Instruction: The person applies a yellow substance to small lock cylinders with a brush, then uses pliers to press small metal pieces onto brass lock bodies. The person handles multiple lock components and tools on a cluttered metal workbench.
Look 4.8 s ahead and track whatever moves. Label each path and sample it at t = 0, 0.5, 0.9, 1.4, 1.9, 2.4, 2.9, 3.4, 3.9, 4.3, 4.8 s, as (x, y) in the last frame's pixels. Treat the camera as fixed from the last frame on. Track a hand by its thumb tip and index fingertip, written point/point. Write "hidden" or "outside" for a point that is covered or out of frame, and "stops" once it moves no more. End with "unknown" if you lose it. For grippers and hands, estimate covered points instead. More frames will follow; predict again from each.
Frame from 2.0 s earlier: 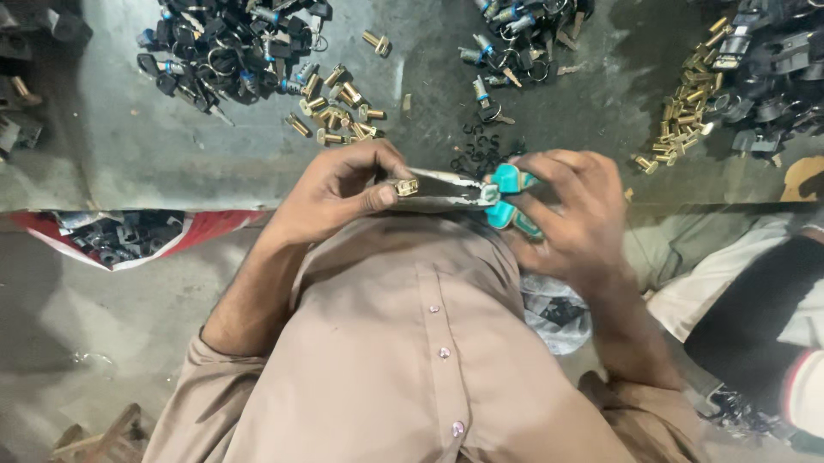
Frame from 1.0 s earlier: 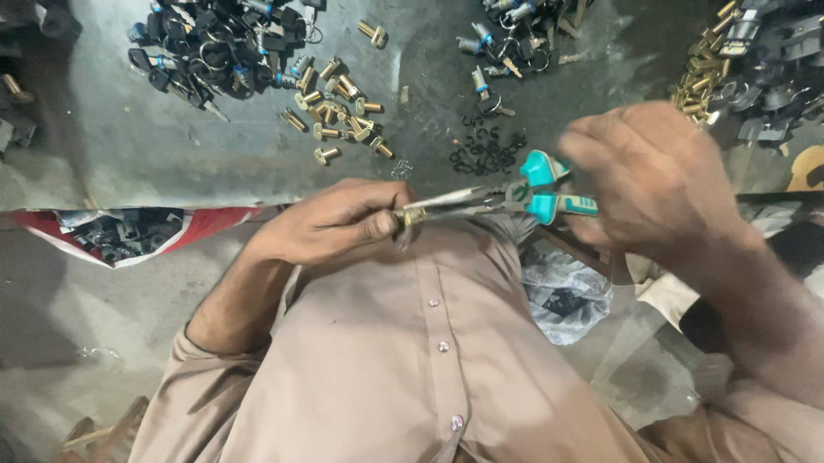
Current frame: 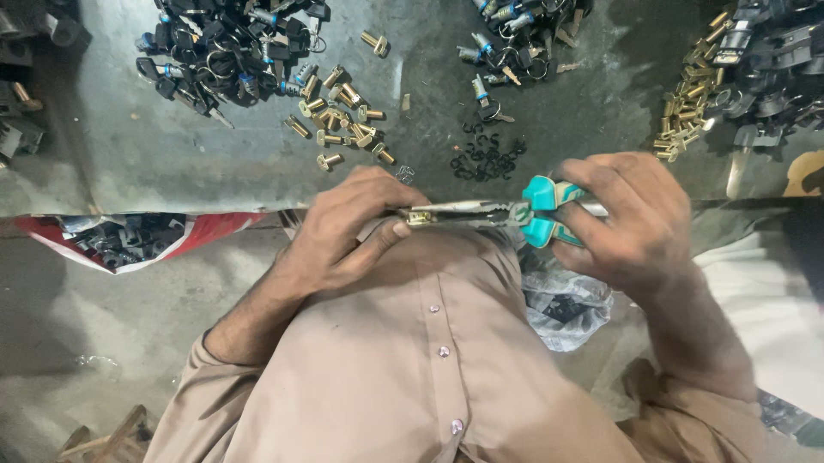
teal-handled needle-nose pliers: (519, 212) (530, 217) (531, 202) (531, 186) (532, 180) (520, 215) (491, 199) (489, 202) (506, 209) (498, 208) (497, 206)
brass T-shaped lock piece: (418, 217) (423, 228) (424, 212) (440, 198) (443, 181) hidden hidden hidden hidden hidden outside
brass T-shaped lock piece: hidden hidden hidden hidden hidden hidden (378, 130) (401, 192) (412, 206) (407, 213) (385, 215)
left hand: (408, 224)/(415, 204) (406, 227)/(422, 209) (401, 212)/(417, 193) (412, 207)/(431, 181) (404, 189)/(424, 165) (359, 115)/(364, 88) (368, 139)/(380, 123) (396, 205)/(382, 171) (409, 214)/(410, 196) (405, 220)/(403, 210) (385, 227)/(397, 217)
right hand: (541, 218)/(549, 194) (553, 214)/(600, 193) (557, 203)/(593, 158) (558, 187)/(558, 127) (569, 196)/(575, 135) (517, 241)/(519, 227) (485, 232)/(491, 204) (514, 230)/(513, 200) (550, 221)/(559, 196) (540, 215)/(526, 160) (504, 227)/(501, 198)

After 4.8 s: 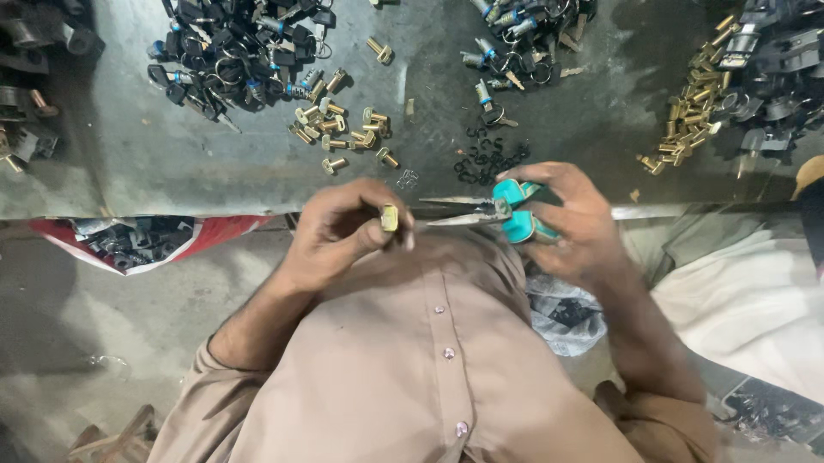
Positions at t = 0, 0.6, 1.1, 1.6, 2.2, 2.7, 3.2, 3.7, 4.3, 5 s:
teal-handled needle-nose pliers: (501, 210) (512, 220) (502, 173) (504, 221) (490, 202) (468, 197) (503, 207) (510, 216) (499, 219) (517, 222)
brass T-shaped lock piece: (389, 219) (425, 225) (418, 170) (421, 25) stops
brass T-shaped lock piece: hidden hidden hidden hidden (379, 153) (399, 181) (420, 208) (430, 233) (416, 214) (424, 226)
left hand: (390, 231)/(402, 221) (421, 233)/(425, 211) (403, 181)/(402, 166) (361, 110)/(367, 87) (378, 162)/(373, 131) (389, 193)/(375, 176) (413, 214)/(420, 194) (418, 236)/(427, 243) (414, 223)/(411, 203) (417, 231)/(421, 209)
right hand: (508, 231)/(505, 202) (543, 230)/(565, 199) (542, 195)/(539, 146) (500, 250)/(505, 230) (477, 240)/(476, 214) (463, 229)/(480, 205) (542, 223)/(560, 191) (548, 220)/(554, 175) (496, 249)/(496, 209) (543, 229)/(567, 203)

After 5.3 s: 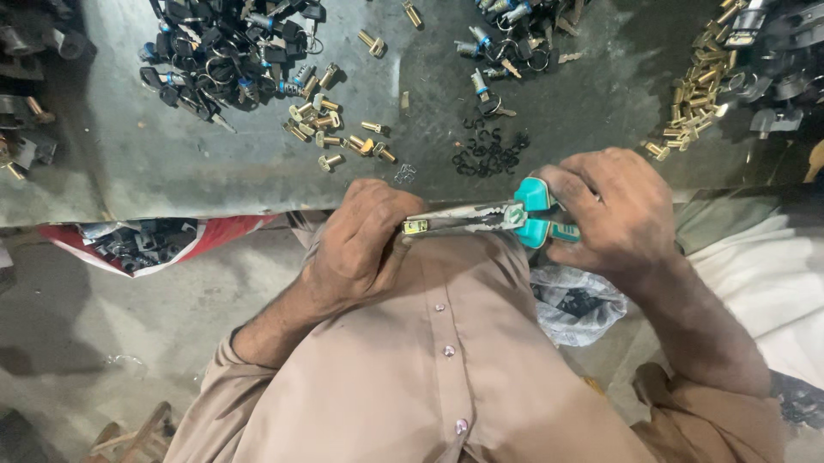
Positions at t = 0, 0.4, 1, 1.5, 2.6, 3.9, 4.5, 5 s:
teal-handled needle-nose pliers: (512, 216) (512, 186) (492, 187) (491, 198) (509, 215) (527, 230) (510, 190) (502, 222)
brass T-shaped lock piece: (416, 226) (376, 49) (395, 61) stops
brass T-shaped lock piece: (373, 127) (373, 127) (392, 139) (408, 190) (424, 238) (438, 248) (393, 39) (426, 12)
left hand: (415, 226)/(418, 208) (371, 71)/(365, 50) (385, 147)/(388, 130) (402, 202)/(411, 182) (410, 242)/(427, 249) (429, 249)/(445, 230) (367, 58)/(378, 30) (380, 158)/(389, 139)
right hand: (542, 215)/(541, 167) (533, 210)/(544, 194) (482, 225)/(492, 197) (515, 222)/(520, 195) (551, 225)/(556, 196) (558, 234)/(566, 179) (536, 217)/(553, 198) (498, 252)/(493, 227)

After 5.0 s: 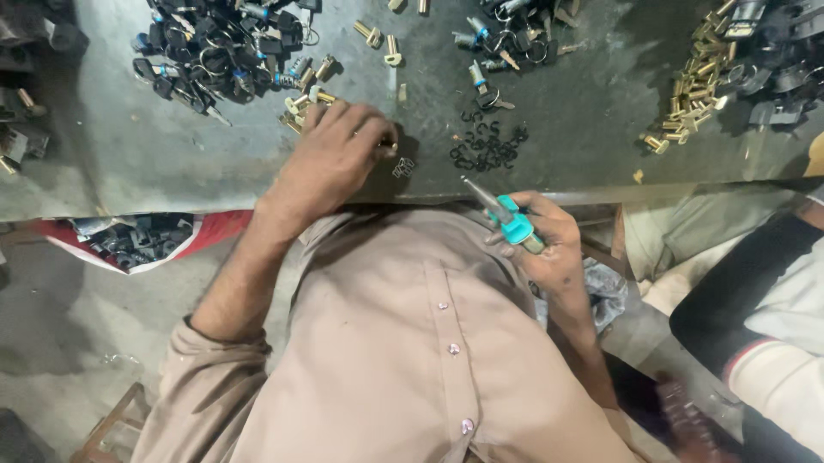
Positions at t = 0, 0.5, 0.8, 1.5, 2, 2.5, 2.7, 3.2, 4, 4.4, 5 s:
teal-handled needle-nose pliers: (501, 215) (464, 187) (462, 191) (507, 205) (519, 208) (503, 207) (495, 207) (495, 214) (504, 186) (482, 208) (475, 202)
brass T-shaped lock piece: (386, 147) (377, 159) (386, 169) (419, 210) (431, 219) (424, 219) (409, 219) (410, 213) (416, 183) (374, 31) (383, 29)
brass T-shaped lock piece: (358, 137) (358, 137) (358, 137) (358, 137) (358, 137) (358, 137) (358, 137) (358, 137) (358, 137) (358, 137) (386, 179)
left hand: (377, 151)/(386, 132) (364, 168)/(360, 151) (385, 183)/(367, 169) (417, 213)/(417, 199) (422, 223)/(424, 206) (402, 218)/(417, 241) (393, 222)/(413, 234) (410, 219)/(407, 196) (399, 188)/(400, 167) (359, 94)/(359, 51) (378, 184)/(392, 165)
right hand: (497, 245)/(491, 220) (452, 225)/(463, 197) (468, 224)/(476, 192) (547, 218)/(561, 167) (562, 212)/(568, 159) (531, 218)/(534, 187) (510, 230)/(502, 202) (513, 234)/(508, 205) (553, 205)/(553, 159) (502, 239)/(506, 216) (470, 249)/(476, 217)

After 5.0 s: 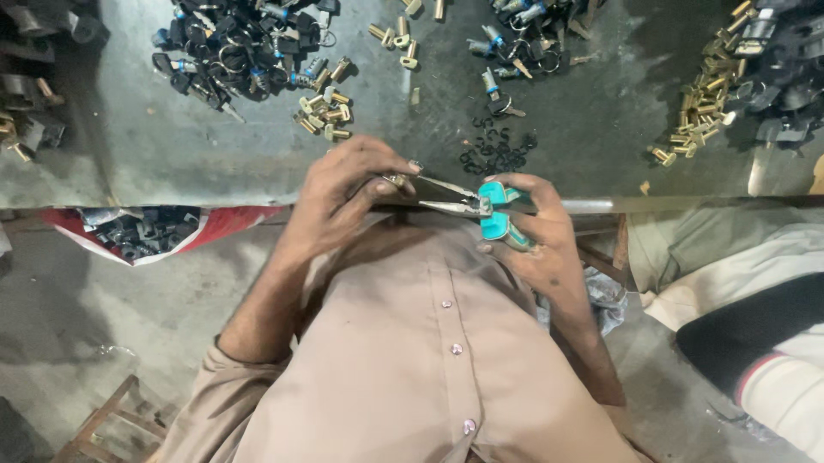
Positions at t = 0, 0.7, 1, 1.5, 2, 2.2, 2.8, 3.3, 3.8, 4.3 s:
teal-handled needle-nose pliers: (484, 207) (499, 216) (506, 225) (507, 221) (493, 214) (492, 227) (513, 236) (519, 230) (544, 219) (497, 245)
brass T-shaped lock piece: (398, 181) (414, 206) (410, 228) (411, 239) (388, 224) (396, 221) (422, 245) (427, 250) (413, 227) hidden
left hand: (389, 186)/(403, 167) (403, 208)/(409, 195) (408, 221)/(409, 213) (391, 242)/(408, 243) (387, 235)/(401, 222) (399, 230)/(399, 210) (419, 246)/(424, 233) (419, 249)/(428, 237) (408, 219)/(418, 204) (349, 50)/(361, 15)
right hand: (478, 253)/(485, 222) (528, 228)/(542, 216) (542, 230)/(564, 184) (541, 228)/(550, 175) (494, 253)/(497, 218) (494, 257)/(501, 225) (542, 235)/(545, 213) (535, 233)/(557, 178) (563, 222)/(585, 191) (498, 270)/(496, 254)

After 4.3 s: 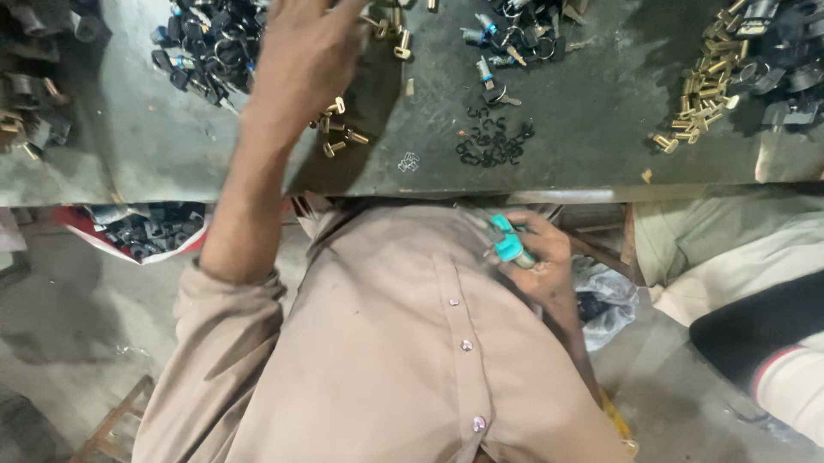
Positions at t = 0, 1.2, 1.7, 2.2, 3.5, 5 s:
teal-handled needle-nose pliers: (496, 235) (481, 201) (507, 208) (503, 204) (506, 220) (487, 218)
brass T-shaped lock piece: hidden (398, 193) (413, 216) (406, 219) (407, 235) hidden
left hand: (342, 42)/(353, 5) (397, 203)/(397, 172) (401, 219)/(407, 202) (399, 225)/(400, 207) (402, 233)/(407, 217) (316, 109)/(316, 80)
right hand: (497, 261)/(495, 245) (501, 227)/(494, 190) (537, 210)/(567, 162) (537, 203)/(547, 151) (530, 221)/(561, 202) (487, 248)/(493, 224)

